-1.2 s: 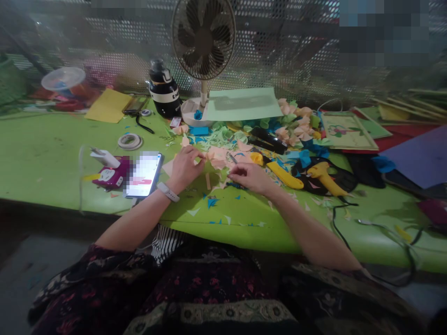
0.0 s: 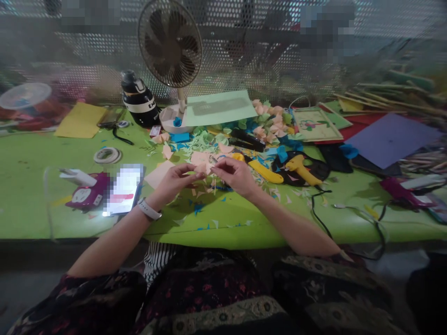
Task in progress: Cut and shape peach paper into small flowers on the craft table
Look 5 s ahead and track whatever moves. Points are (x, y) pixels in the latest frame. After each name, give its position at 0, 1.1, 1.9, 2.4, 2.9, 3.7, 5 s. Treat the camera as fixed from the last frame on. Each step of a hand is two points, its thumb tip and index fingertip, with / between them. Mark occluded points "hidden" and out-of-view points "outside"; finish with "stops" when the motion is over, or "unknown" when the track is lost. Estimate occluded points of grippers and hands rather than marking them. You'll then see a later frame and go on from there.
yellow hot glue gun: (300, 168) (300, 168) (312, 147) (236, 159) (232, 163) (231, 166) (229, 168)
small peach paper strip: (209, 169) (199, 171) (200, 168) stops
left hand: (202, 175)/(199, 173) (198, 169)/(191, 170) (197, 168)/(190, 169) (198, 166)/(194, 169) stops
right hand: (211, 169)/(214, 172) (296, 158)/(300, 155) (297, 154)/(294, 155) (227, 173)/(228, 174) (221, 178)/(226, 177) (222, 179)/(220, 171) (219, 181)/(217, 172)

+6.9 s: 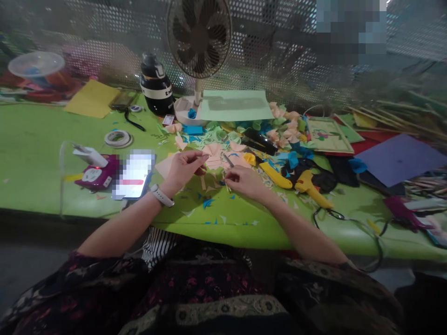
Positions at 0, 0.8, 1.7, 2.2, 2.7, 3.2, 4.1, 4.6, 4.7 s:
small peach paper strip: (207, 157) (198, 150) (224, 170) (225, 169) (223, 168) (222, 168) (211, 160) stops
thin blue-handled quilling tool: (240, 188) (240, 188) (240, 188) (240, 188) hidden hidden (233, 185) (245, 173) (239, 170)
left hand: (211, 156)/(209, 158) (201, 156)/(200, 149) (222, 176)/(220, 177) (220, 173)/(220, 173) (218, 171)/(218, 170) (220, 173)/(220, 173) (210, 159)/(209, 159) stops
right hand: (227, 181)/(226, 182) (227, 176)/(227, 178) (228, 170)/(228, 170) (233, 169)/(230, 171) (230, 172)/(229, 163) (228, 175)/(223, 169) (229, 185)/(230, 183) (239, 172)/(240, 170) (237, 174)/(237, 172)

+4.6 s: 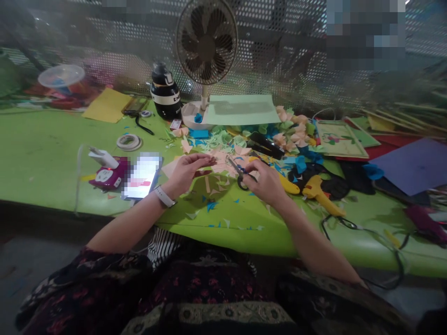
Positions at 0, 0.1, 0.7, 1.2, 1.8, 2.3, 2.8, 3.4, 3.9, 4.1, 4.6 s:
small peach paper strip: (216, 162) (216, 163) (221, 167) (223, 171) (224, 172) (222, 169) stops
thin blue-handled quilling tool: (248, 177) (243, 173) (236, 177) (235, 180) stops
left hand: (212, 158)/(211, 158) (213, 160)/(212, 159) (221, 167)/(220, 167) (222, 172)/(220, 169) stops
right hand: (243, 176)/(245, 174) (241, 178)/(241, 175) (228, 177)/(229, 180) (228, 180)/(228, 185) (226, 182)/(228, 189) (226, 180)/(224, 176) (228, 178)/(226, 185) (229, 177)/(227, 184) (228, 177)/(224, 179) (229, 177)/(225, 180) (228, 178)/(227, 184)

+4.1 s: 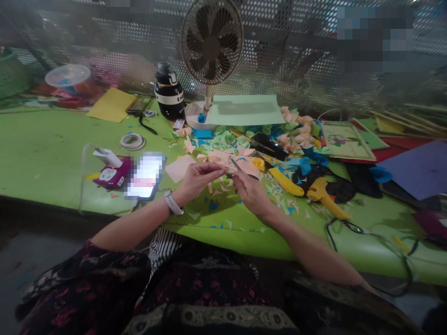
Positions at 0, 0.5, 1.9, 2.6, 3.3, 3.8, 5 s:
right hand: (232, 178)/(228, 181) (231, 179)/(230, 185) (227, 183)/(226, 183) (229, 181)/(224, 183) (228, 184)/(225, 181) (228, 182)/(226, 182) (227, 186)/(227, 186)

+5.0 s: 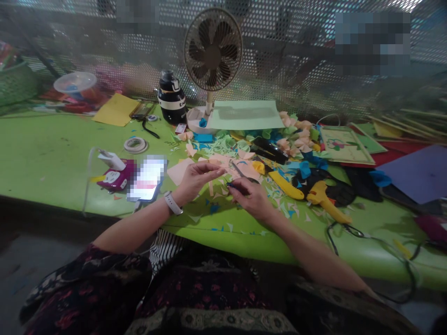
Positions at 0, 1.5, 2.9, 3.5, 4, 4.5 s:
small peach paper strip: (224, 170) (224, 169) (223, 168) (219, 164) (227, 190) (234, 184)
thin blue-handled quilling tool: (237, 188) (237, 190) (238, 188) (242, 183) (244, 189) (252, 178)
left hand: (223, 173)/(221, 170) (223, 172)/(221, 170) (220, 170)/(219, 168) (216, 163)/(216, 165) (229, 188)/(223, 194) (232, 189)/(232, 189)
right hand: (228, 189)/(228, 189) (224, 192)/(234, 193) (229, 187)/(228, 191) (233, 184)/(236, 186) (233, 193)/(230, 189) (237, 181)/(239, 182)

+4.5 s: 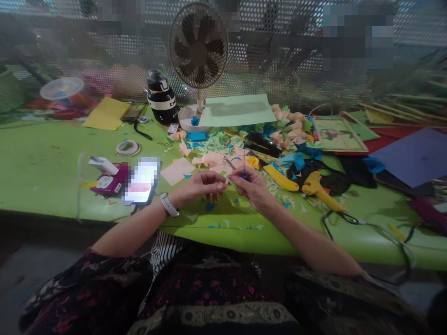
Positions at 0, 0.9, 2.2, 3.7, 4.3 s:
small peach paper strip: (227, 181) (227, 180) (219, 169) (221, 174) (221, 175)
thin blue-handled quilling tool: (244, 173) (247, 173) (238, 175) (237, 183) (236, 184)
left hand: (225, 186)/(225, 186) (226, 183)/(225, 187) (217, 170)/(218, 171) (221, 176)/(218, 180) (221, 176)/(219, 177)
right hand: (230, 177)/(232, 178) (230, 174)/(232, 177) (232, 173)/(233, 186) (226, 180)/(233, 192) (224, 182)/(228, 192)

